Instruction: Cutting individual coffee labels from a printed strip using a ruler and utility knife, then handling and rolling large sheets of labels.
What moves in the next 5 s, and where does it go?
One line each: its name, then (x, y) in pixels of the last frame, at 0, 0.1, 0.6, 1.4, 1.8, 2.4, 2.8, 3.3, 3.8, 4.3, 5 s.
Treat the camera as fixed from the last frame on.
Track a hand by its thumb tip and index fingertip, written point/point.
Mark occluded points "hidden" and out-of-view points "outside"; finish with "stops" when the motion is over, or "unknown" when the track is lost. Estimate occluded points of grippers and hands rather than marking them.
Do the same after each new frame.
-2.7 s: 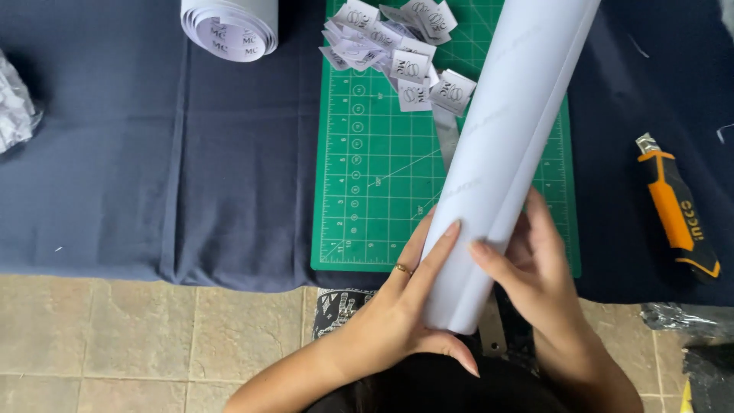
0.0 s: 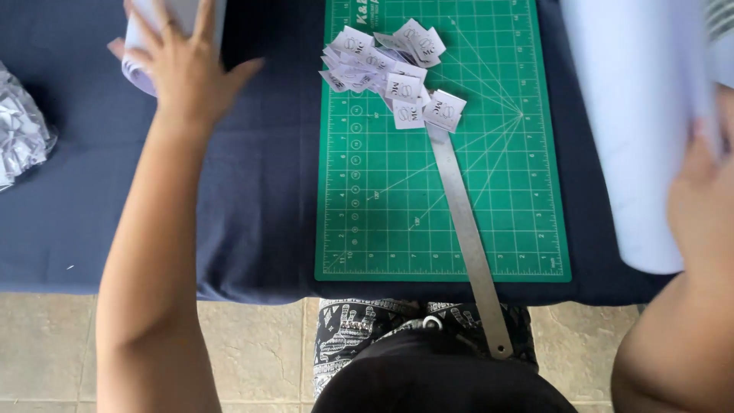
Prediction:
rolled sheet of printed labels: (640, 120) (537, 70) (418, 149) (305, 110) (270, 127) (256, 133) (251, 136) (260, 140) (374, 184) (431, 204) (446, 228)
steel ruler: (466, 229) (466, 229) (466, 229) (490, 201) (555, 174) (477, 142) (474, 91) (485, 58) (576, 24) (594, 62) (594, 62)
pile of cut labels: (388, 71) (388, 71) (388, 71) (388, 71) (388, 71) (388, 71) (400, 54) stops
left hand: (259, 61)/outside (340, 58)/outside (431, 186)/(425, 112) (282, 140)/(261, 96) (244, 168)/(225, 126) (231, 181)/(206, 138) (229, 191)/(202, 146) (235, 193)/(210, 147) (370, 212)/(362, 164) (446, 234)/(445, 194) (400, 233)/(429, 202)
right hand: (706, 121)/(699, 88) (648, 111)/(629, 58) (468, 249)/(537, 164) (526, 305)/(530, 248) (631, 243)/(617, 217) (574, 176)/(552, 151) (551, 103)/(544, 94) (571, 70)/(574, 61) (631, 70)/(635, 61) (475, 235)/(456, 190) (539, 220)/(511, 203)

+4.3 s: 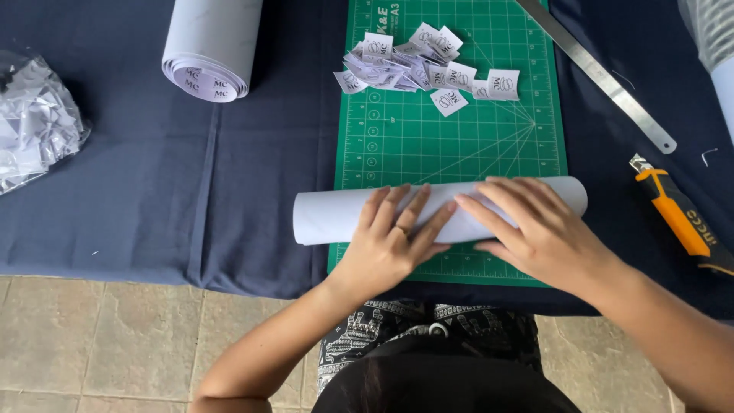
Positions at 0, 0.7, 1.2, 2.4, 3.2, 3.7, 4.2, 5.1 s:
rolled sheet of printed labels: (439, 212) (453, 235) hidden (544, 211) (449, 224) (470, 231) (458, 206) (448, 205)
left hand: (453, 241)/(454, 202) (409, 239)/(438, 209) unknown
right hand: (481, 244)/(464, 199) (544, 231)/(517, 214) unknown

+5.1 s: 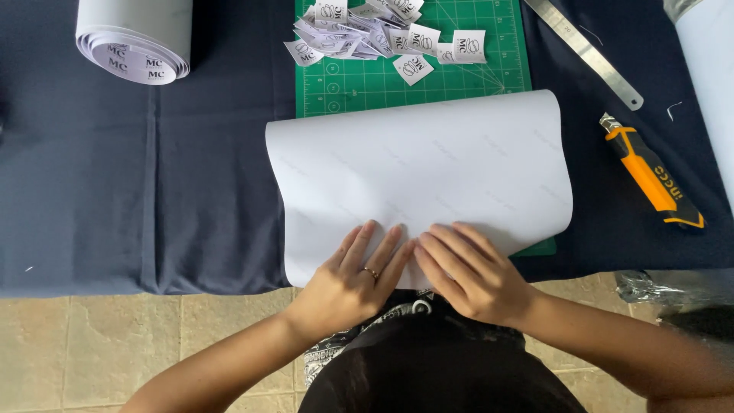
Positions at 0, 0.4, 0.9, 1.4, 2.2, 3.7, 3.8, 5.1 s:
rolled sheet of printed labels: (419, 178) (420, 187) (416, 179) (421, 169) (420, 169) (428, 178) (429, 183) (436, 202)
left hand: (383, 265)/(411, 246) (384, 261)/(403, 247) (335, 256)/(360, 242) (341, 196)/(343, 211) (407, 231)/(401, 200) (402, 198)/(408, 194) (405, 193)/(406, 194) (413, 172)/(409, 181)
right hand: (422, 273)/(420, 252) (475, 258)/(456, 246) (518, 247)/(480, 236) (502, 206)/(508, 199) (421, 230)/(426, 208) (439, 226)/(450, 205) (443, 224)/(452, 214) (461, 216)/(458, 179)

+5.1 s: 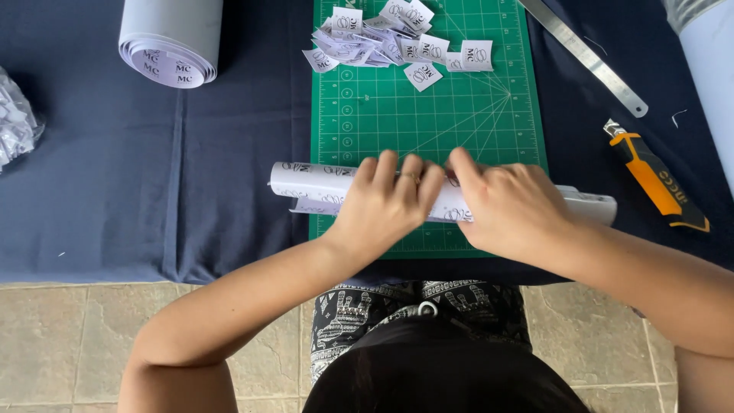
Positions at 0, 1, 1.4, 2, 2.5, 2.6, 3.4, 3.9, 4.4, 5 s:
rolled sheet of printed labels: (442, 197) (440, 160) (464, 121) (468, 136) (458, 123) (461, 112) (467, 84) (474, 74) (472, 56) (479, 67)
left hand: (419, 167)/(416, 176) (402, 132)/(410, 143) (426, 141)/(429, 75) (435, 159)/(428, 91) (417, 126)/(427, 76) (421, 97)/(441, 51) (406, 57)/(422, 46) (409, 26)/(426, 15) (391, 66)/(393, 12) outside/(390, 25)
right hand: (466, 212)/(463, 177) (461, 170)/(451, 133) (466, 130)/(475, 74) (495, 136)/(479, 114) (469, 141)/(470, 94) (473, 133)/(477, 80) (485, 108)/(482, 62) (488, 95)/(499, 58) (488, 68)/(510, 39) (519, 107)/(525, 94)

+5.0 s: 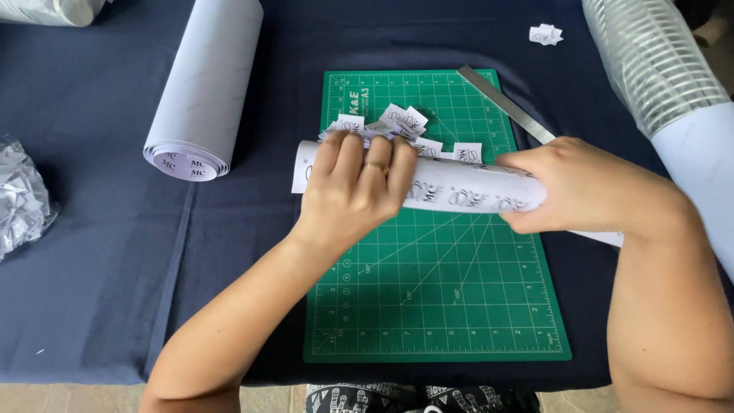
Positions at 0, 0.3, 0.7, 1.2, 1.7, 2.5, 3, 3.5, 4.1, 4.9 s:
rolled sheet of printed labels: (470, 189) (486, 169) (477, 195) (459, 167) (444, 157) (442, 158) (423, 158) (466, 138) (433, 177) (429, 199)
left hand: (397, 136)/(388, 159) (392, 210)/(380, 191) (405, 192)/(405, 197) (382, 219)/(376, 185) (372, 172)/(368, 157) (378, 205)/(382, 177) (348, 98)/(347, 110) (351, 194)/(349, 163) (371, 129)/(369, 170) (363, 221)/(371, 188)
right hand: (512, 219)/(515, 207) (461, 162)/(458, 166) (448, 192)/(449, 192) (462, 129)/(469, 152) (519, 147)/(512, 145) (505, 92)/(507, 121) (515, 204)/(535, 197) (561, 94)/(540, 114) (511, 197)/(513, 186) (476, 169)/(467, 185)

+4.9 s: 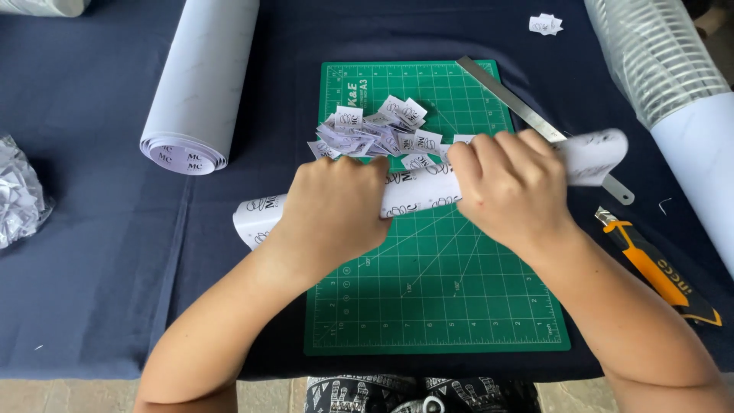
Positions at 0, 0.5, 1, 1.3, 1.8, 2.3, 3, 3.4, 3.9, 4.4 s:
rolled sheet of printed labels: (434, 188) (418, 214) (429, 207) (425, 197) (417, 177) (419, 159) (431, 136) (433, 127) (466, 147) (438, 151)
left hand: (366, 212)/(373, 178) (404, 188)/(413, 191) (385, 215)/(390, 203) (429, 174)/(433, 181) (378, 214)/(379, 193) (364, 96)/(365, 105) (362, 85)/(350, 107) (320, 96)/(320, 116) (357, 207)/(351, 189) (351, 94)/(350, 136)
right hand: (482, 157)/(472, 174) (463, 227)/(463, 209) (441, 189)/(442, 191) (451, 219)/(467, 208) (466, 139)/(460, 159) (482, 212)/(490, 195) (520, 157)/(533, 149) (512, 154)/(526, 140) (554, 102)/(540, 121) (525, 182)/(510, 174)

